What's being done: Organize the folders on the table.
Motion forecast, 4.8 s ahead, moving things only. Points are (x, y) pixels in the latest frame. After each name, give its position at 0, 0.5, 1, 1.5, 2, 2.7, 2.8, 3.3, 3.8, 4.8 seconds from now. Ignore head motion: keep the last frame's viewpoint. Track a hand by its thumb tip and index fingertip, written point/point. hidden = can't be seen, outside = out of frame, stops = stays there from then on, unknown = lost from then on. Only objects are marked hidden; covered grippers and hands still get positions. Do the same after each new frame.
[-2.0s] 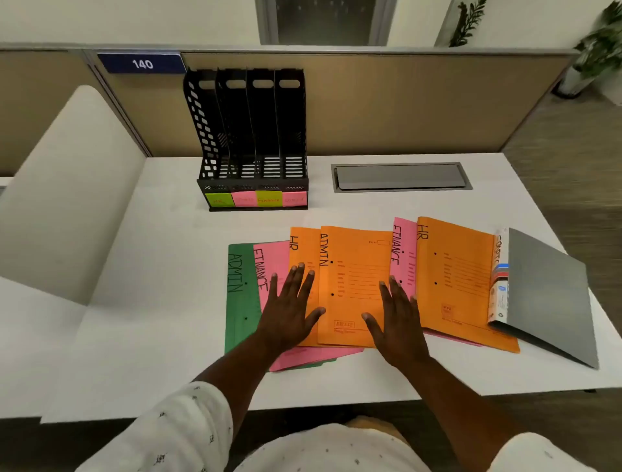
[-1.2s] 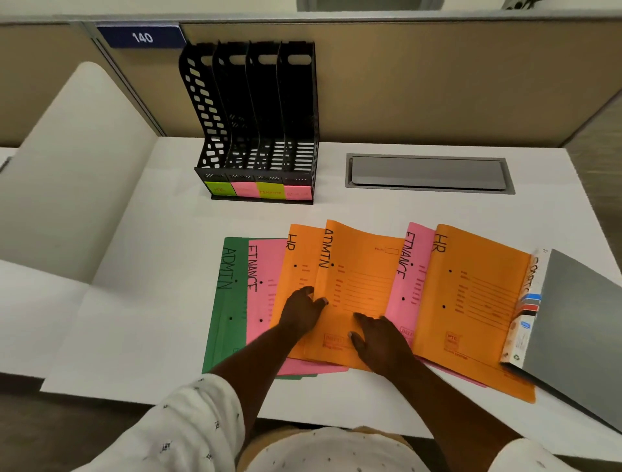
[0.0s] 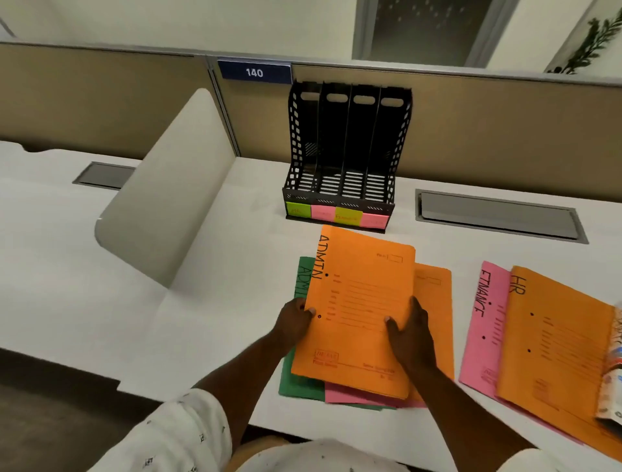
orange ADMIN folder: (360, 311) (276, 312) (228, 315) (226, 313) (226, 313) (226, 313) (226, 313) (226, 313) hidden hidden
green ADMIN folder: (299, 292) (299, 292) (299, 292) (299, 292) (322, 323) (318, 318) (308, 314) (255, 313) (239, 316) (225, 312)
left hand: (311, 309)/(316, 309) (226, 313)/(226, 314) (212, 317)/(200, 301) (285, 333)/(281, 318) (304, 319)/(301, 323) (286, 311)/(287, 311) (271, 305)/(275, 301) (200, 292)/(207, 279) (198, 306)/(192, 289) (353, 326)/(344, 308)
right hand: (388, 317)/(415, 299) (303, 327)/(323, 297) (257, 339)/(276, 308) (297, 351)/(313, 324) (311, 360)/(323, 331) (302, 338)/(308, 314) (298, 328)/(309, 304) (273, 311)/(295, 304) (261, 329)/(275, 318) (402, 357)/(413, 333)

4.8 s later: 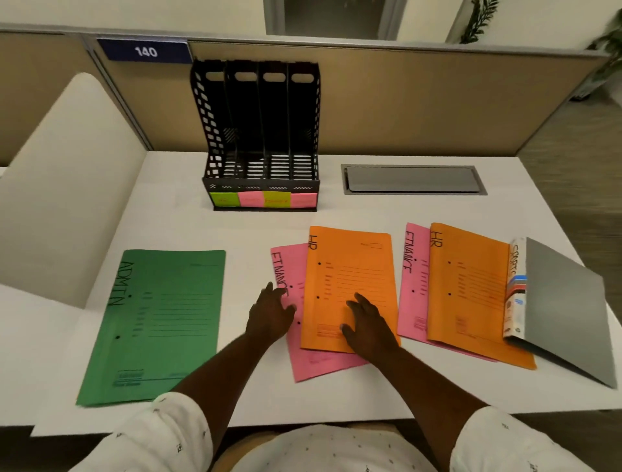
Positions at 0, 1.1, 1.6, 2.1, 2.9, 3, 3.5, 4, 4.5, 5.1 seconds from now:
orange HR folder: (350, 288) (356, 287) (388, 259) (445, 280) (470, 283) (469, 284) (463, 276) (438, 256) (391, 260) (318, 284)
orange HR folder: (472, 291) (472, 291) (472, 291) (472, 291) (497, 287) (498, 288) (498, 287) (474, 278) (451, 259) (375, 275)
left hand: (294, 305)/(283, 290) (322, 291)/(323, 293) (347, 262)/(354, 264) (414, 280)/(416, 282) (460, 283)/(447, 280) (454, 288)/(441, 285) (454, 288)/(441, 280) (419, 284)/(403, 268) (346, 298)/(342, 271) (282, 290)/(276, 286)
right hand: (343, 324)/(351, 300) (368, 338)/(377, 309) (410, 291)/(432, 273) (469, 308)/(480, 295) (480, 304)/(482, 299) (481, 305)/(483, 299) (484, 296)/(494, 282) (470, 274)/(483, 271) (428, 279)/(443, 270) (365, 296)/(370, 271)

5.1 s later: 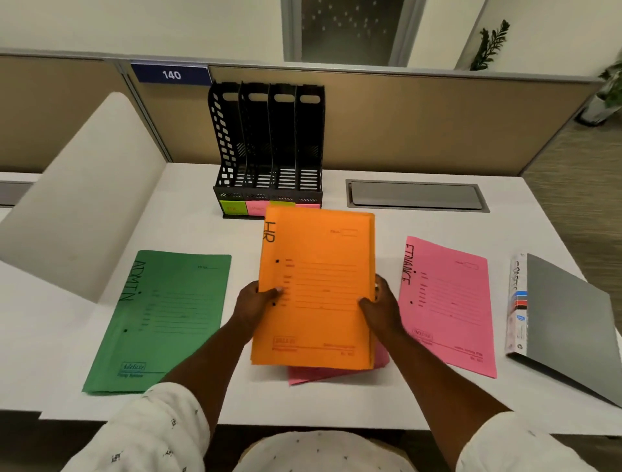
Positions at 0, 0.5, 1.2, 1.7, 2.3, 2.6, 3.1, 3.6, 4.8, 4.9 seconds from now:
orange HR folder: (315, 287) (278, 327) (278, 319) stops
orange HR folder: (371, 282) (328, 323) (325, 300) stops
pink FINANCE folder: (330, 374) (330, 374) (330, 374) (346, 301) (381, 275) (408, 260) (422, 253) (458, 268) (439, 291) (438, 294)
pink FINANCE folder: (447, 304) (447, 304) (447, 304) (447, 304) (447, 304) (447, 304) (447, 304) (447, 304) (417, 370) (419, 374)
left hand: (280, 291)/(276, 288) (243, 329)/(226, 319) (315, 343)/(313, 312) (316, 334)/(310, 306) (345, 274)/(323, 262) (359, 247)/(346, 258) (371, 245)/(373, 244) (414, 263)/(415, 262) (400, 304)/(392, 287) (398, 308)/(389, 287)
right hand: (360, 301)/(366, 278) (325, 336)/(324, 321) (361, 313)/(379, 304) (364, 302)/(368, 303) (405, 271)/(406, 268) (437, 253)/(438, 249) (455, 266)/(461, 259) (488, 283)/(492, 277) (469, 304)/(473, 292) (471, 306)/(472, 295)

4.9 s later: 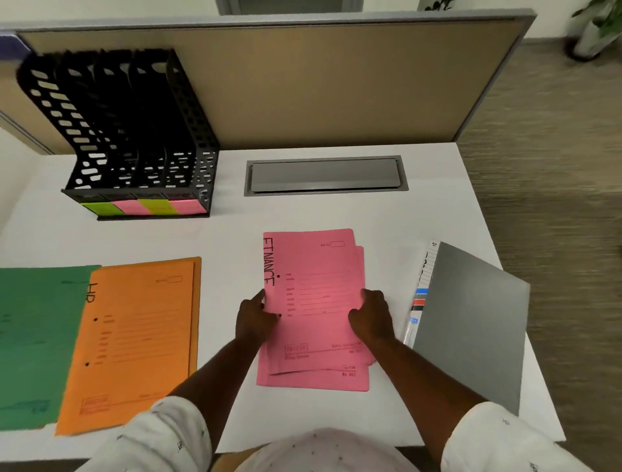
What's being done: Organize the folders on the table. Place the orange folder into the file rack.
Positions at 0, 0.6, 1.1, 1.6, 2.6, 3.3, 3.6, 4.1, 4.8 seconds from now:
orange HR folder: (134, 340) (134, 340) (134, 340) (126, 341) (141, 334) (68, 294) outside outside outside
pink FINANCE folder: (314, 301) (310, 317) (236, 301) stops
pink FINANCE folder: (314, 377) (315, 389) (296, 392) stops
left hand: (271, 318)/(269, 293) (270, 337)/(263, 304) (222, 344)/(210, 306) (83, 342)/(65, 315) (80, 333)/(73, 327) (11, 295)/(10, 282) outside outside (9, 153)/outside
right hand: (353, 310)/(361, 295) (347, 334)/(360, 314) (271, 334)/(291, 301) (160, 347)/(191, 319) (167, 340)/(190, 319) outside/(24, 197) outside outside outside

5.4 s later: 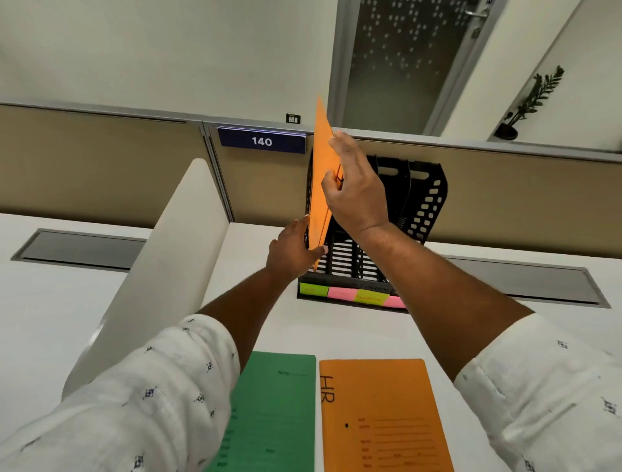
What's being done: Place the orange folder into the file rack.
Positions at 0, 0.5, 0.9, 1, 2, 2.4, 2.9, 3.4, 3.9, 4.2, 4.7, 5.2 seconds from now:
orange HR folder: (321, 190) (317, 206) (311, 203) stops
orange HR folder: (382, 433) (382, 433) (382, 433) (382, 433) (382, 433) (387, 454) (391, 458) (384, 433) (367, 362) (368, 297) (354, 194) (337, 172)
left hand: (325, 248)/(306, 217) (319, 253)/(302, 223) (314, 293)/(288, 263) (314, 318)/(289, 285) outside/(327, 429) (352, 455)/(324, 421) (360, 453)/(352, 439) (357, 437)/(351, 433) (381, 368)/(367, 376) (393, 325)/(373, 320) (380, 251)/(357, 204) (348, 228)/(332, 180)
right hand: (331, 170)/(337, 138) (309, 214)/(324, 177) (351, 272)/(364, 239) (363, 301)/(375, 268) outside/(424, 451) outside/(423, 450) outside/(422, 454) (409, 414)/(413, 395) (371, 280)/(390, 252) (391, 210)/(405, 174) (390, 117)/(396, 72) (357, 136)/(372, 98)

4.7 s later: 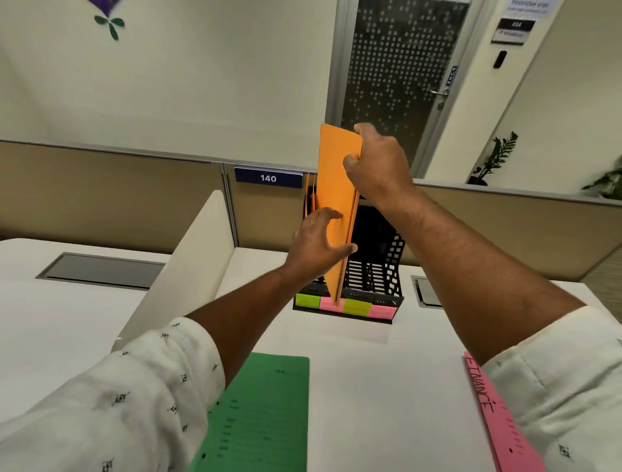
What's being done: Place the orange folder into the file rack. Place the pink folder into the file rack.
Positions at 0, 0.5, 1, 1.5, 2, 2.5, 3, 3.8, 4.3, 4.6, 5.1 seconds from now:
orange HR folder: (337, 209) (326, 197) (321, 204) (318, 209) (316, 226) (317, 232) stops
pink FINANCE folder: (501, 423) (501, 423) (501, 423) (501, 423) (501, 423) (501, 423) (501, 423) (501, 423) (501, 423) outside outside
left hand: (355, 244)/(339, 213) (334, 236)/(322, 202) (327, 236)/(317, 200) (322, 236)/(314, 202) (320, 244)/(307, 204) (321, 329)/(300, 278) (354, 399)/(339, 346) (488, 467)/(459, 410) outside/(483, 425) (532, 470)/(493, 430) (537, 459)/(531, 452)
right hand: (354, 153)/(357, 129) (337, 167)/(346, 145) (323, 192)/(335, 162) (318, 197)/(326, 177) (315, 244)/(328, 212) (335, 340)/(350, 307) (398, 417)/(413, 380) outside/(517, 433) outside/(523, 441) outside/(521, 443) outside/(530, 447)

